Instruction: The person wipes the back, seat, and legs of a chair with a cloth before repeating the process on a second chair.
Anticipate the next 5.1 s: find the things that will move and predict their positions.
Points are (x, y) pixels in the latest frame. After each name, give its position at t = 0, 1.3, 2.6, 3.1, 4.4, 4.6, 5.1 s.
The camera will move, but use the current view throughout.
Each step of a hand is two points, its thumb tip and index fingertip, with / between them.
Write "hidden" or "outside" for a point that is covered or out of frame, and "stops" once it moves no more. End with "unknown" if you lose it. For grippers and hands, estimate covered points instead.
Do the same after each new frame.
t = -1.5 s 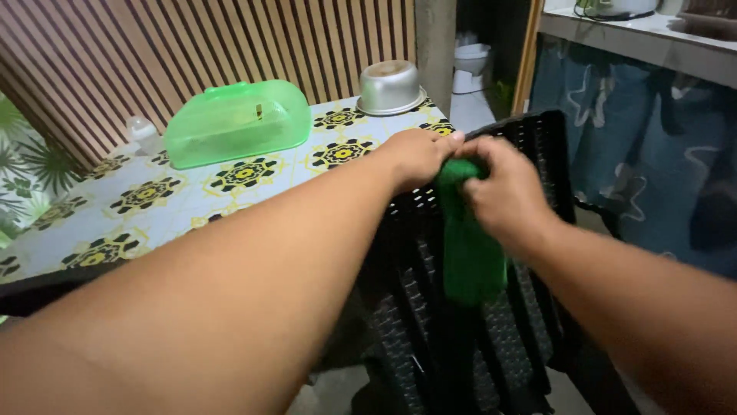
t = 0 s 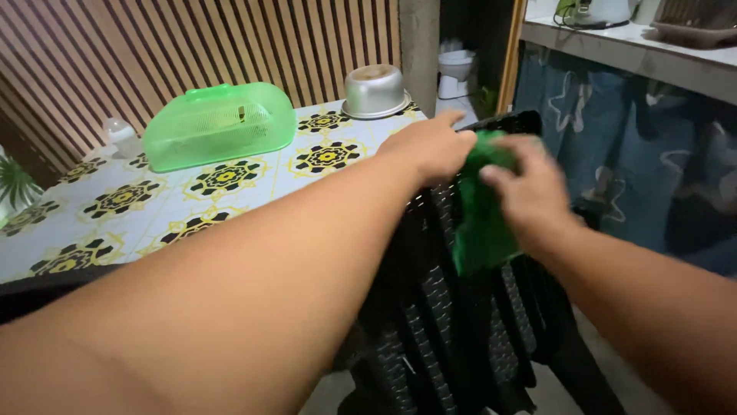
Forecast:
green cloth: (484, 213) (490, 273) (526, 305) (493, 217) (510, 217) (529, 278) (462, 193)
black woven plastic chair: (455, 294) (447, 263) (457, 259) (455, 260) (458, 263) (457, 263) (444, 271)
left hand: (461, 133)/(449, 134) (444, 137)/(431, 145) (440, 138)/(426, 147) (439, 141)/(425, 148) (438, 140)/(424, 147) (434, 145)/(421, 148) (411, 150)/(390, 162)
right hand: (497, 175)/(506, 149) (490, 231)/(476, 216) (518, 264)/(504, 260) (500, 190)/(498, 172) (511, 187)/(507, 169) (530, 261)/(519, 251) (463, 176)/(472, 151)

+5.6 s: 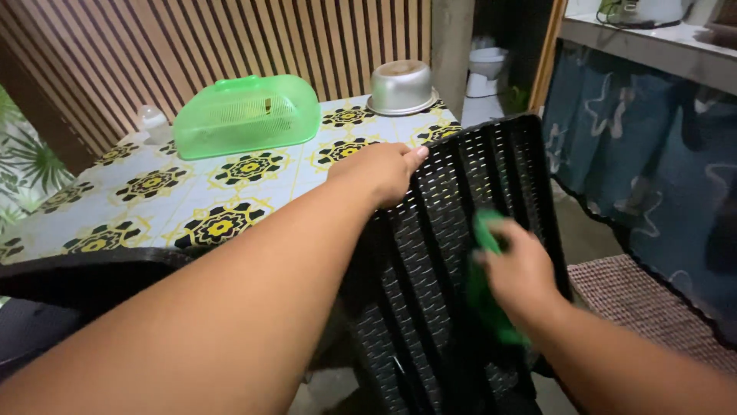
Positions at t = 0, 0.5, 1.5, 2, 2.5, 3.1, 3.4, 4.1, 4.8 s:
green cloth: (488, 277) (464, 284) (429, 292) (458, 376) (404, 358) (365, 333) outside (369, 384) outside
black woven plastic chair: (449, 271) (443, 263) (455, 285) (420, 269) (405, 277) (411, 276) (391, 289) (391, 273) (395, 280)
left hand: (425, 147)/(412, 157) (387, 161)/(380, 170) (370, 164)/(371, 172) (356, 170)/(371, 177) (349, 173)/(372, 177) (356, 178)/(382, 181) (344, 173)/(375, 188) (337, 171)/(363, 177) (344, 168)/(369, 173)
right hand: (481, 254)/(484, 230) (461, 301)/(455, 281) (413, 250)/(409, 221) (444, 336)/(439, 312) (404, 344)/(401, 310) (368, 289)/(373, 255) (421, 397)/(417, 369) (370, 369)/(368, 345) (441, 403)/(429, 392)

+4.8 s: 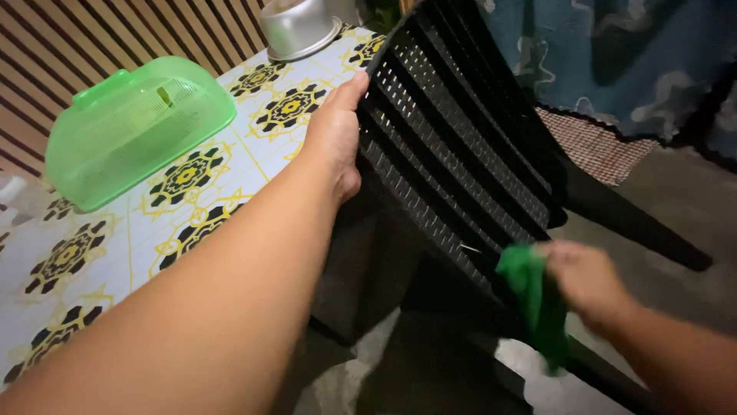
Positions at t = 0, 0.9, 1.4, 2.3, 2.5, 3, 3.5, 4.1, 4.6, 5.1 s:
green cloth: (537, 300) (452, 246) (528, 297) (460, 186) (446, 173) (480, 177) (509, 221) (508, 202) (473, 170) (481, 119)
black woven plastic chair: (461, 167) (443, 147) (443, 168) (430, 169) (431, 175) (437, 171) (424, 167) (437, 162) (433, 165) (439, 155)
left hand: (356, 74)/(373, 77) (345, 82)/(363, 87) (341, 89)/(359, 95) (345, 82)/(339, 107) (345, 84)/(337, 108) (350, 83)/(343, 110) (334, 93)/(330, 114) (345, 86)/(342, 96) (342, 86)/(335, 105) (378, 66)/(352, 87)
right hand: (532, 262)/(516, 262) (439, 199)/(425, 184) (522, 249)/(505, 246) (442, 204)/(439, 189) (447, 205)/(437, 186) (483, 144)/(478, 140) (512, 213)/(508, 206) (507, 178)/(506, 190) (470, 175)/(464, 143) (505, 83)/(490, 78)

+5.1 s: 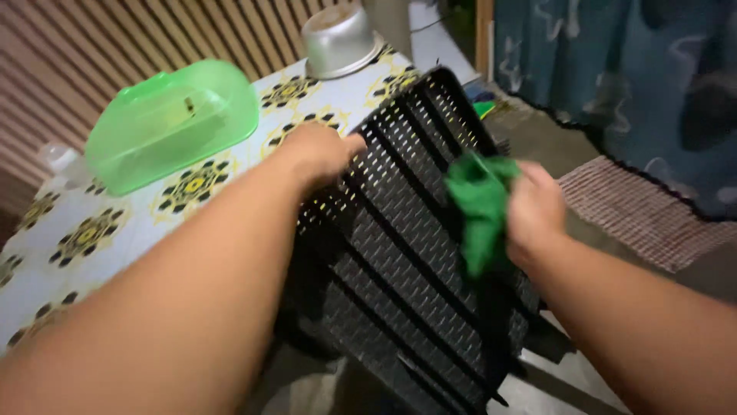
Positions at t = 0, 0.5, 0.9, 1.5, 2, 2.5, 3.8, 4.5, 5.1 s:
green cloth: (481, 210) (506, 275) (480, 234) (482, 234) (533, 282) (542, 283) (483, 175) (536, 208) (492, 237)
black woven plastic chair: (415, 248) (404, 238) (410, 242) (413, 240) (418, 235) (415, 228) (460, 256) (452, 260) (454, 268)
left hand: (364, 144)/(340, 154) (351, 159)/(346, 152) (370, 150)/(367, 134) (365, 144)/(370, 133) (364, 143)/(367, 132) (357, 146)/(359, 133) (414, 132)/(423, 132) (432, 138)/(445, 143) (427, 145)/(435, 157)
right hand: (517, 178)/(503, 167) (522, 248)/(508, 258) (481, 164)/(483, 150) (476, 166)/(480, 145) (565, 220)/(566, 221) (528, 224)/(525, 222) (461, 151)/(459, 142) (447, 184)/(445, 164) (450, 144)/(437, 133)

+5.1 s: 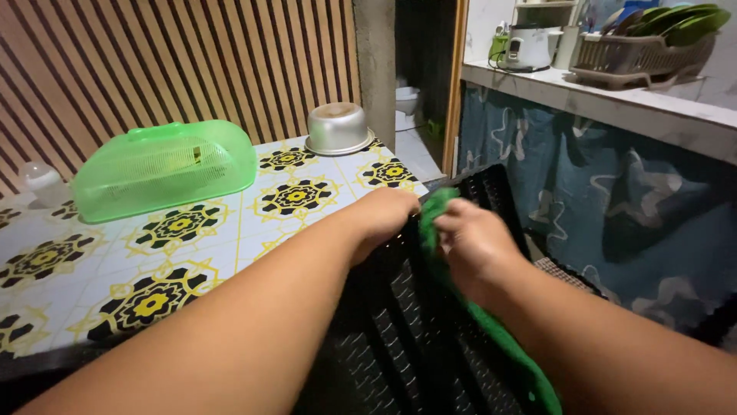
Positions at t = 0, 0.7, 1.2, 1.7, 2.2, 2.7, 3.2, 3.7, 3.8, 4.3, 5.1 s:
green cloth: (461, 294) (486, 283) (490, 283) (533, 326) outside outside hidden hidden outside hidden outside
black woven plastic chair: (426, 323) (432, 313) (431, 310) (469, 388) outside hidden hidden hidden hidden hidden hidden
left hand: (415, 215)/(419, 225) (404, 227)/(416, 221) (413, 224)/(430, 207) (528, 266)/(504, 210) outside outside unknown
right hand: (432, 217)/(423, 207) (460, 173)/(461, 177) (479, 169)/(476, 171) (536, 184)/(542, 184) outside unknown

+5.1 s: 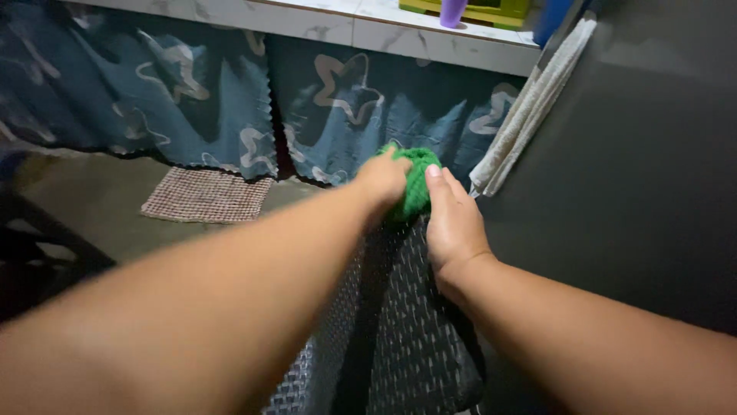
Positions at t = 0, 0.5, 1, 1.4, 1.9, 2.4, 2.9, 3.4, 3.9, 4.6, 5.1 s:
green cloth: (412, 182) (422, 241) (421, 187) (412, 190) (430, 192) (437, 182) (434, 155) (439, 179) (421, 152) (405, 197) (393, 270)
black woven plastic chair: (386, 317) (374, 279) (380, 304) (374, 284) (351, 289) (376, 287) (381, 296) (365, 309) (372, 297) (403, 295) (424, 291)
left hand: (410, 165)/(408, 157) (416, 250)/(417, 252) (416, 162)/(414, 145) (451, 167)/(395, 183) (431, 160)/(434, 146) (457, 212)/(453, 187) (439, 166)/(433, 153) (445, 203)/(445, 185) (434, 173)/(432, 155) (406, 182)/(401, 164) (387, 250)/(379, 250)
right hand: (437, 169)/(422, 168) (466, 174)/(449, 175) (459, 178)/(445, 179) (463, 180)/(455, 182) (444, 183)/(442, 202) (459, 223)/(478, 194) (464, 210)/(455, 206) (466, 200)/(470, 205) (465, 194)/(459, 200) (452, 228)/(463, 197) (480, 232)/(486, 195)

